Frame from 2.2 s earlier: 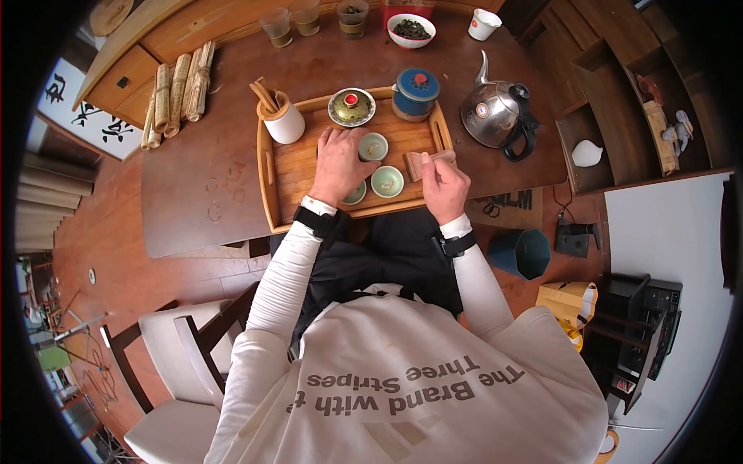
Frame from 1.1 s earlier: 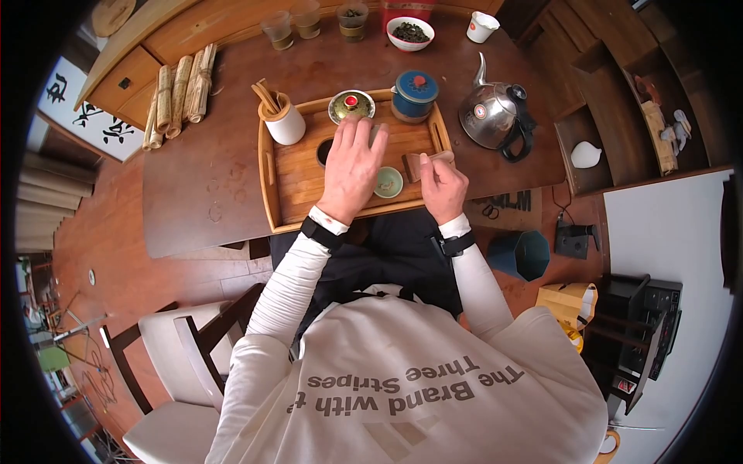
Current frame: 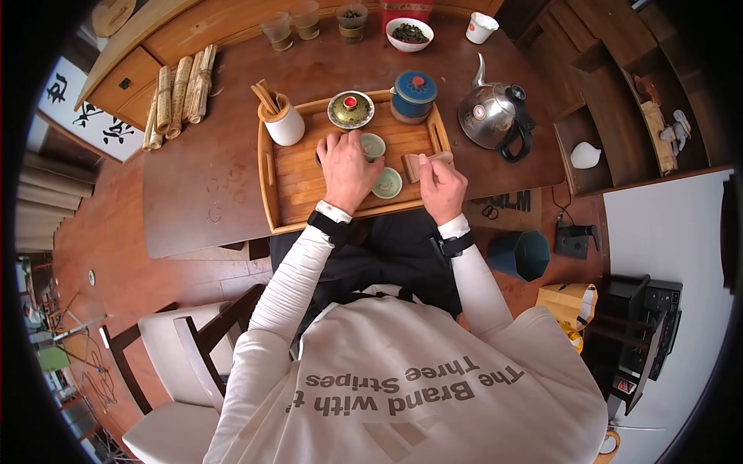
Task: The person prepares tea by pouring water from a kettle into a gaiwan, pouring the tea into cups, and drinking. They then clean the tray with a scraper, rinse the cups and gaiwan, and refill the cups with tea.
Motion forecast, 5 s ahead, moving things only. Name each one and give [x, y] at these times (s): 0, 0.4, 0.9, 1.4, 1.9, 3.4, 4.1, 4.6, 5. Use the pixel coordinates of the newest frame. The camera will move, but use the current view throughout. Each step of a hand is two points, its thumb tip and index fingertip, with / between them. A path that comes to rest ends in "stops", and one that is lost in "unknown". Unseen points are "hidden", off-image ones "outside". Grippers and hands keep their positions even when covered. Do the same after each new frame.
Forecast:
left hand: [376, 159]/[362, 135] [376, 163]/[361, 137] [394, 195]/[376, 171] [394, 198]/[383, 169] [388, 194]/[377, 159] [387, 191]/[372, 154] [387, 193]/[384, 157] [390, 192]/[374, 159] [387, 193]/[374, 161]

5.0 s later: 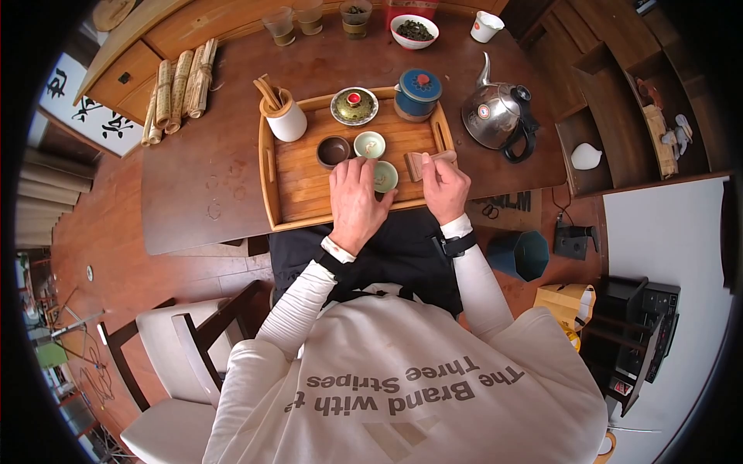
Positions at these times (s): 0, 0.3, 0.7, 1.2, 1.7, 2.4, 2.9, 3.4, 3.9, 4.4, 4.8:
steel gooseneck kettle: [497, 115] [497, 115] [497, 115] [497, 115] [497, 115] [497, 115] [497, 116] [522, 123] [485, 177] [441, 188] [420, 175]
left hand: [390, 191]/[377, 159] [389, 193]/[372, 158] [332, 173]/[325, 168] [319, 176]/[315, 186] [322, 177]/[316, 188] [321, 177]/[316, 188] [323, 178]/[317, 190] [316, 175]/[312, 187] [306, 176]/[304, 196] stops
right hand: [425, 155]/[432, 172] [425, 155]/[432, 172] [423, 157]/[430, 170] [438, 154]/[438, 167] [444, 108]/[460, 86] [429, 105]/[454, 75] [517, 134]/[518, 138] [558, 131]/[556, 140] [529, 178]/[536, 170] [462, 195]/[478, 177] [434, 191]/[446, 162]

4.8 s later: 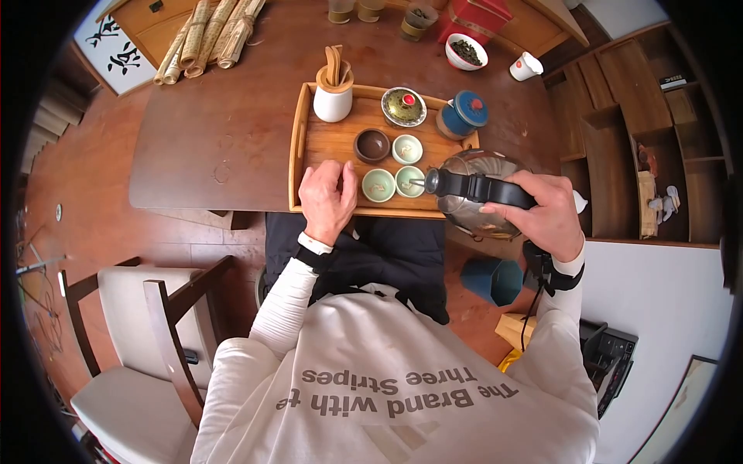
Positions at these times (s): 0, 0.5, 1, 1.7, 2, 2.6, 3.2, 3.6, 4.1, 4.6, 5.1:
steel gooseneck kettle: [478, 194] [459, 150] [439, 161] [463, 195] [477, 191] [520, 177] [521, 149] [516, 145] stops
left hand: [350, 163]/[340, 183] [348, 163]/[338, 184] [346, 163]/[337, 183] [348, 163]/[337, 184] [348, 163]/[338, 184] [353, 164]/[342, 179] [355, 163]/[344, 178] [363, 168]/[352, 169] [386, 199]/[373, 163] [383, 200]/[375, 170] [378, 192]/[362, 162]
right hand: [487, 211]/[504, 189] [468, 161]/[484, 142] [443, 176]/[463, 150] [464, 215]/[482, 186] [479, 208]/[499, 185] [574, 184]/[561, 189] [558, 173]/[543, 173] [561, 179]/[548, 177] [482, 169]/[469, 181] [474, 168]/[467, 183] [471, 166]/[466, 184]

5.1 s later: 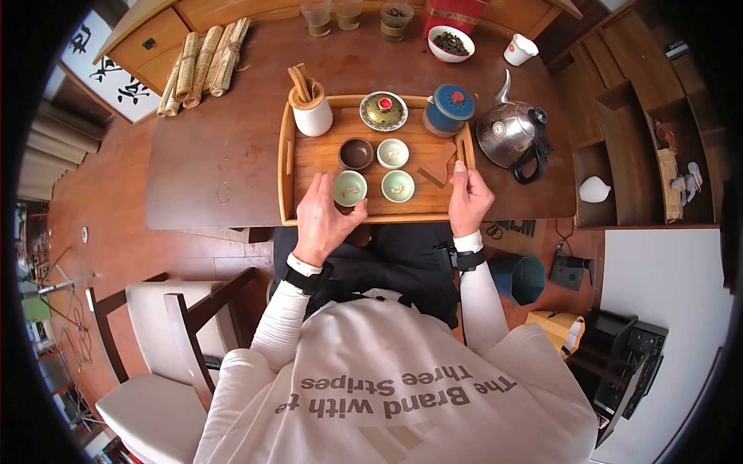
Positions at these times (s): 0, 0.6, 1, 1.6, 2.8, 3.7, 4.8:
dark brown teacup: [356, 154] [356, 154] [356, 154] [356, 154] [356, 154] [339, 149] [343, 149]
left hand: [361, 200]/[341, 173] [362, 201]/[345, 171] [349, 203]/[351, 166] [367, 195]/[345, 167] [346, 178]/[321, 157] [355, 161]/[329, 134] [355, 160]/[330, 136]
right hand: [458, 164]/[456, 183] [457, 164]/[455, 182] [455, 164]/[454, 180] [454, 163]/[454, 180] [446, 172]/[452, 168] [444, 177]/[447, 182] [442, 176]/[445, 183]

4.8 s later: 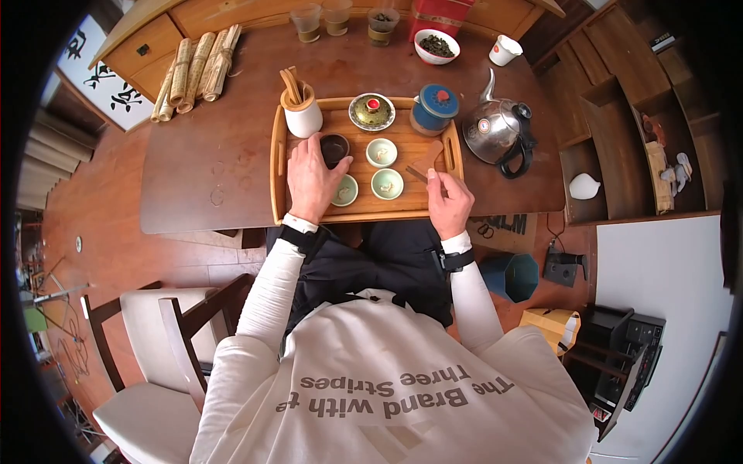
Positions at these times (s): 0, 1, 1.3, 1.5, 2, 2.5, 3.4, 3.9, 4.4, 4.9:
left hand: [345, 160]/[320, 136] [387, 199]/[367, 178] [390, 199]/[373, 175] [391, 199]/[376, 173] [388, 196]/[378, 165] [389, 194]/[394, 160] [380, 193]/[371, 164] [385, 196]/[372, 166] [387, 194]/[369, 167] [382, 188]/[364, 162]

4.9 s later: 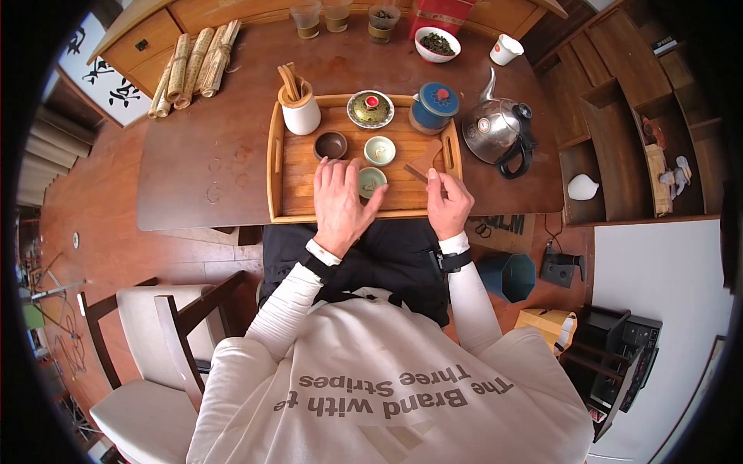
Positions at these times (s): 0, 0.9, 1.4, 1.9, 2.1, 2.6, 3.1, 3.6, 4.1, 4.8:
blue lidded pot with red knob: [434, 107] [434, 107] [434, 107] [434, 107] [434, 107] [434, 107] [434, 107] [434, 107] [430, 101] [411, 115]
left hand: [380, 186]/[362, 160] [299, 167]/[297, 164] [293, 167]/[293, 163] [295, 166]/[294, 164] stops
right hand: [430, 173]/[433, 181] [430, 173]/[434, 180] [433, 171]/[435, 180] [433, 171]/[435, 182] [433, 171]/[435, 181] [435, 169]/[436, 178] [446, 139]/[458, 129] [428, 103]/[452, 68] [416, 112]/[433, 76] [414, 139]/[392, 100]

